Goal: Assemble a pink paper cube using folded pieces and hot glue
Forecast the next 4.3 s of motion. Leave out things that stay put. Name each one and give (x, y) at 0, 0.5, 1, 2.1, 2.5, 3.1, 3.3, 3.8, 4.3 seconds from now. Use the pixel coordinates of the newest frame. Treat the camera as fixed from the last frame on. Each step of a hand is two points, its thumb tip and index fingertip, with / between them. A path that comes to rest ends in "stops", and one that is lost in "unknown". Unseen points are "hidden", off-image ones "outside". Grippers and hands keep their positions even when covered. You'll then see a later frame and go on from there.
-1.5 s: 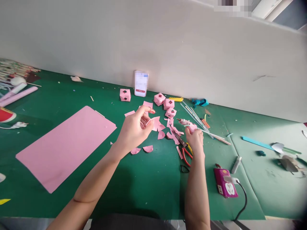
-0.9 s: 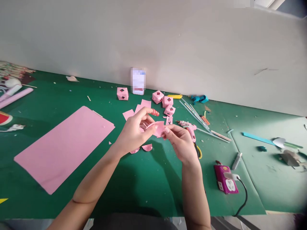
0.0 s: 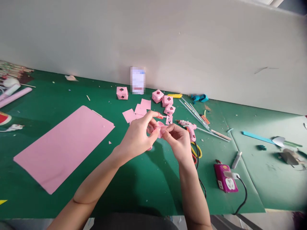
folded pink paper piece: (160, 130) (158, 126) (160, 129) (158, 128) (176, 130) (169, 127) (168, 128) (168, 128) hidden
folded pink paper piece: hidden hidden hidden hidden hidden hidden (140, 123) (141, 123) (150, 124)
left hand: (160, 129)/(162, 119) (156, 123)/(156, 115) (158, 126)/(158, 117) (156, 123)/(155, 113) (142, 126)/(141, 118) (136, 120)/(135, 113) (139, 120)/(134, 113) (138, 123)/(141, 113) (149, 121)/(150, 105)
right hand: (161, 130)/(163, 135) (169, 124)/(164, 127) (161, 126)/(160, 132) (160, 127)/(161, 132) (181, 129)/(181, 133) (172, 129)/(171, 126) (172, 129)/(169, 127) (173, 128)/(171, 127) (161, 129)/(163, 119)

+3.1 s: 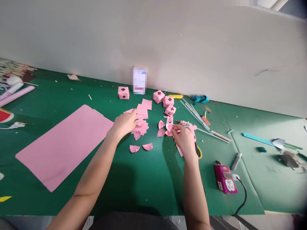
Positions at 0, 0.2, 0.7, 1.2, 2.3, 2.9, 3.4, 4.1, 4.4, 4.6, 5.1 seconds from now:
folded pink paper piece: hidden (141, 123) (142, 123) (151, 124) (159, 128) (160, 126) stops
left hand: (137, 120)/(137, 113) (140, 120)/(136, 113) (139, 122)/(142, 113) (150, 121)/(151, 106) (158, 124)/(159, 111) (157, 122)/(155, 108) (159, 124)/(156, 112) (164, 123)/(158, 112) (163, 122)/(157, 114) (159, 121)/(155, 112) (159, 122)/(156, 113)
right hand: (173, 130)/(172, 126) (172, 129)/(170, 127) (174, 129)/(172, 128) (162, 129)/(164, 119) (162, 126)/(162, 123) (163, 124)/(160, 126) (161, 127)/(161, 131) (163, 130)/(162, 130) (163, 126)/(162, 129) (165, 124)/(160, 128) (164, 123)/(161, 127)

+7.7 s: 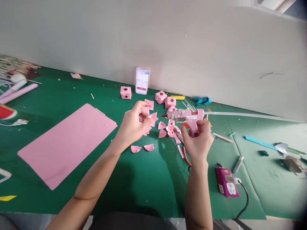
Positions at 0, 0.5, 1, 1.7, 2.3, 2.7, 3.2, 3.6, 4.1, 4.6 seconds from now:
pink hot glue gun: (189, 117) (185, 118) (189, 117) (183, 120) (188, 118) (199, 119) (197, 132) stops
folded pink paper piece: (153, 119) (153, 119) (154, 120) (153, 119) (155, 121) (156, 122) (163, 130) (162, 130) stops
left hand: (149, 118)/(150, 108) (150, 118)/(150, 108) (150, 118)/(151, 108) (149, 118)/(150, 107) (151, 121)/(153, 110) (152, 121)/(154, 110) (161, 126)/(161, 115) (161, 127)/(161, 117) (157, 127)/(160, 116) (158, 126)/(160, 116)
right hand: (181, 125)/(193, 125) (179, 126)/(190, 126) (181, 126)/(193, 126) (177, 128)/(188, 127) (180, 127)/(192, 127) (193, 125)/(199, 126) (177, 124)/(172, 124) (168, 129)/(166, 129) (161, 130)/(161, 129) (161, 126)/(161, 128)

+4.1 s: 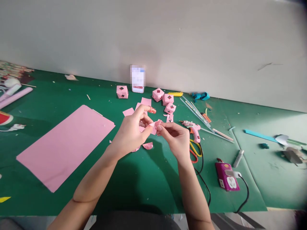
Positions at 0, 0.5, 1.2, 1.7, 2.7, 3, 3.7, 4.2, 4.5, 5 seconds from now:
folded pink paper piece: (157, 127) (157, 126) (157, 127) (163, 125) (157, 120) (157, 123) (154, 122) (154, 122) (154, 123) (155, 124)
left hand: (153, 125)/(155, 114) (154, 124)/(155, 113) (156, 124)/(154, 114) (159, 124)/(155, 110) (155, 118)/(154, 106) (152, 119)/(153, 105) (155, 120)/(153, 102) (151, 119)/(149, 101) (151, 120)/(151, 104) (151, 121)/(153, 107)
right hand: (157, 127)/(157, 126) (158, 124)/(157, 126) (160, 124)/(158, 133) (169, 123)/(171, 133) (161, 121)/(157, 134) (162, 121)/(156, 131) (159, 123)/(157, 123) (158, 123)/(156, 124) (159, 122)/(157, 125) (155, 123)/(155, 126)

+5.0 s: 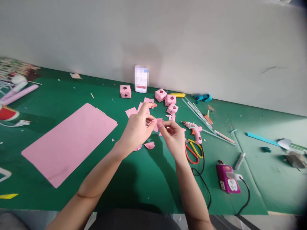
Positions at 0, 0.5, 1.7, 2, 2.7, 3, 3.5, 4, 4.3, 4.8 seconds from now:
pink hot glue gun: (196, 128) (196, 128) (195, 113) (185, 114) (183, 114) (186, 113) (184, 115) stops
folded pink paper piece: (158, 125) (158, 123) (153, 118) stops
left hand: (155, 121)/(157, 108) (154, 120)/(154, 109) (148, 116)/(150, 107) stops
right hand: (158, 123)/(158, 126) (166, 120)/(163, 125) (188, 122)/(197, 121) (179, 123)/(191, 123) (179, 124)/(189, 122) (181, 124)/(193, 123) (178, 124)/(191, 124) stops

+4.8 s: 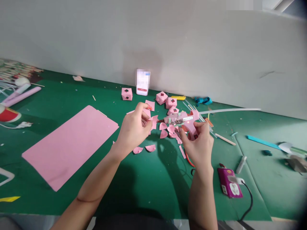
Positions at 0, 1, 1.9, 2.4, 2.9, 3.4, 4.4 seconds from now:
pink hot glue gun: (185, 119) (186, 119) (198, 118) (194, 128) (199, 131) stops
folded pink paper piece: (154, 122) (154, 122) (156, 124) (160, 126) (162, 129) (163, 130) (166, 129)
left hand: (149, 120)/(150, 111) (149, 121)/(151, 111) (151, 123)/(152, 112) (155, 124)/(156, 113) (159, 126)/(160, 116) (161, 127)/(162, 117) (165, 126)/(165, 117)
right hand: (178, 128)/(192, 129) (179, 128)/(193, 127) (192, 125)/(201, 124) (190, 125)/(190, 126) (168, 129)/(166, 130) (161, 131)/(162, 131) (167, 127)/(169, 134)

